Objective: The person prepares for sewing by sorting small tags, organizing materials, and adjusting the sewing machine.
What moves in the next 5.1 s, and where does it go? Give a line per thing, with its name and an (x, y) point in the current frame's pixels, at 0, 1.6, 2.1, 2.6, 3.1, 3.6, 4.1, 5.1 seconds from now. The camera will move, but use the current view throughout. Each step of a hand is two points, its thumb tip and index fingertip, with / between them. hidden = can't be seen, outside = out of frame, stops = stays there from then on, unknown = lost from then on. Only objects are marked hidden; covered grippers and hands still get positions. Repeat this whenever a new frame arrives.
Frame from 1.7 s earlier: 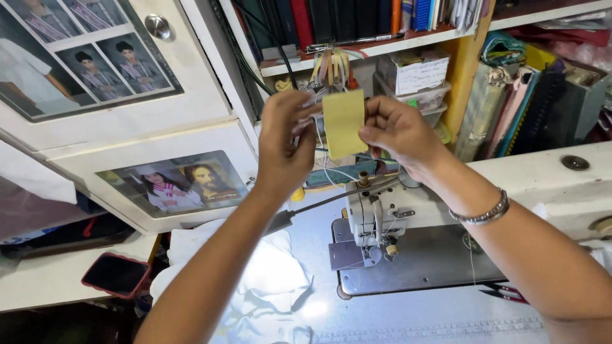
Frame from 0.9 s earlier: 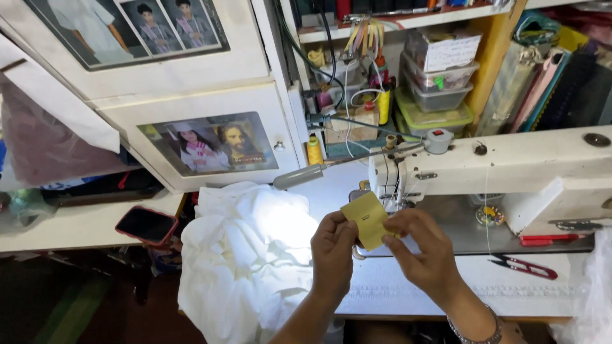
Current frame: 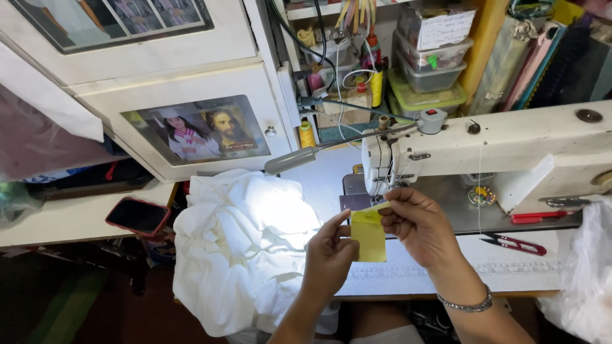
yellow folded paper card: (369, 234) (385, 217) (344, 78) outside outside hidden hidden hidden
left hand: (353, 241)/(350, 210) (343, 195)/(337, 180) (358, 194)/(355, 183) (359, 198)/(358, 186) (357, 198)/(356, 185) (350, 193)/(349, 181) (295, 249)/(292, 234) (365, 227)/(368, 208)
right hand: (393, 203)/(388, 196) (417, 211)/(399, 195) unknown

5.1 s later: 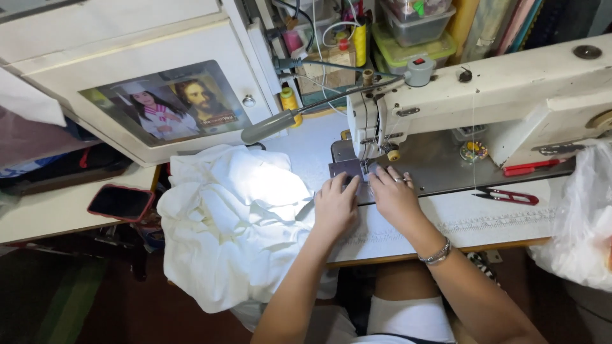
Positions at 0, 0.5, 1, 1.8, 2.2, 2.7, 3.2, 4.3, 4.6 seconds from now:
left hand: (356, 197)/(358, 177) (368, 185)/(368, 173) (361, 193)/(349, 177) (338, 172)/(341, 162) (338, 172)/(337, 159) (334, 171)/(333, 156) (332, 171)/(331, 156) (208, 282)/(203, 272) (234, 278)/(230, 265)
right hand: (374, 189)/(370, 177) (378, 185)/(379, 171) (378, 199)/(377, 171) (398, 187)/(407, 162) (396, 198)/(407, 169) (385, 222)/(386, 188) (380, 227)/(384, 193) (337, 256)/(333, 232) (293, 262)/(294, 239)

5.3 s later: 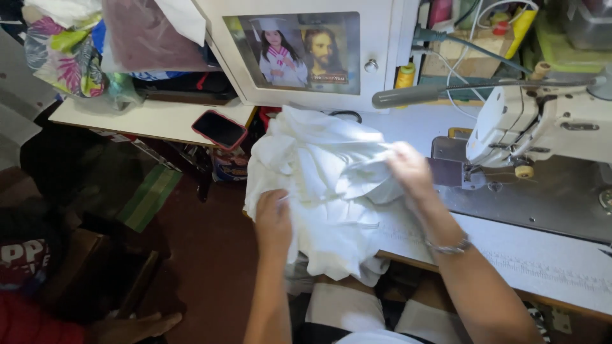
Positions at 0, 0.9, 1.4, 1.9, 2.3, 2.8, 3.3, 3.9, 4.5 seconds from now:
white fabric garment: (323, 189) (349, 204) (410, 253) (371, 272) (337, 304) (312, 283) (359, 158) (375, 189) (372, 189)
left hand: (286, 203)/(288, 195) (297, 242)/(303, 230) unknown
right hand: (386, 153)/(383, 151) (434, 215)/(435, 201) (534, 200)/(534, 192) (384, 322)/(365, 263) (369, 321)/(362, 316) (419, 310)/(389, 293) (498, 188)/(483, 165) (488, 323)/(448, 329) (476, 333)/(450, 326)

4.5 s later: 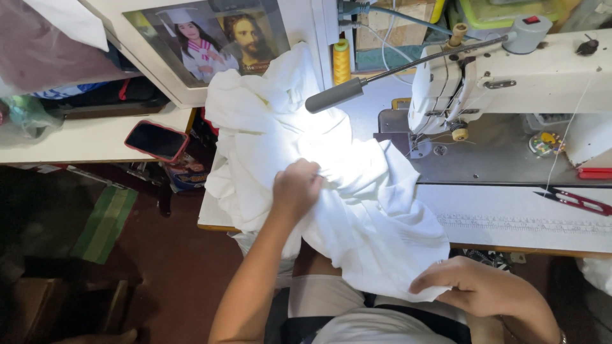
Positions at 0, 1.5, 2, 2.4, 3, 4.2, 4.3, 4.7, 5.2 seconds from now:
white fabric garment: (320, 177) (307, 184) (301, 178) (302, 183) (296, 162) (263, 169) (252, 174) (309, 196) (292, 178)
left hand: (316, 179)/(310, 183) outside (339, 172)/(344, 150) (310, 160)/(314, 139) (260, 157)/(261, 143) (129, 176)/(144, 158) (76, 122)/(70, 130) (279, 132)/(262, 117) (358, 143)/(377, 128)
right hand: (435, 295)/(412, 294) (371, 262)/(359, 246) (403, 234)/(405, 221) (382, 189)/(384, 181) (383, 178)/(394, 173) (305, 190)/(310, 197) (278, 200)/(272, 202) (436, 291)/(421, 295) (448, 238)/(452, 223)

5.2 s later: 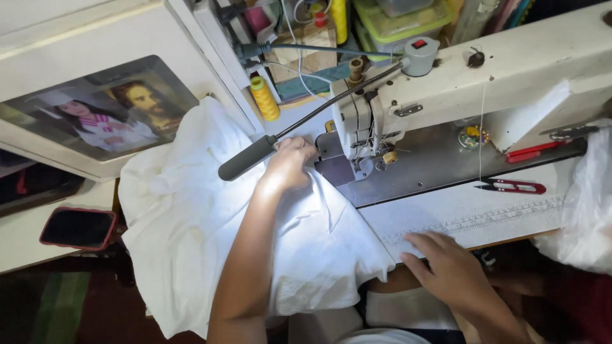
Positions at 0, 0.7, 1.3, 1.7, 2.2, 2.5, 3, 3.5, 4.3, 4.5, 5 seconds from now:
white fabric garment: (239, 229) (238, 221) (235, 222) (231, 221) (232, 221) (236, 223) (231, 222) stops
left hand: (298, 175)/(315, 155) (311, 178)/(324, 168) (354, 179)/(353, 177) (341, 189)/(345, 174) (340, 191)/(344, 174) (353, 189)/(353, 178) (366, 213)/(373, 185) (360, 200)/(357, 199) (352, 188)/(353, 190) (350, 180)/(350, 184) (356, 190)/(357, 187)
right hand: (405, 258)/(407, 238) (389, 196)/(386, 196) (375, 206)/(379, 187) (345, 220)/(343, 218) (383, 199)/(381, 199) (403, 196)/(408, 193) (376, 206)/(378, 202) (422, 256)/(410, 233) (365, 201)/(361, 201) (362, 193)/(360, 194) (361, 196)/(360, 194)

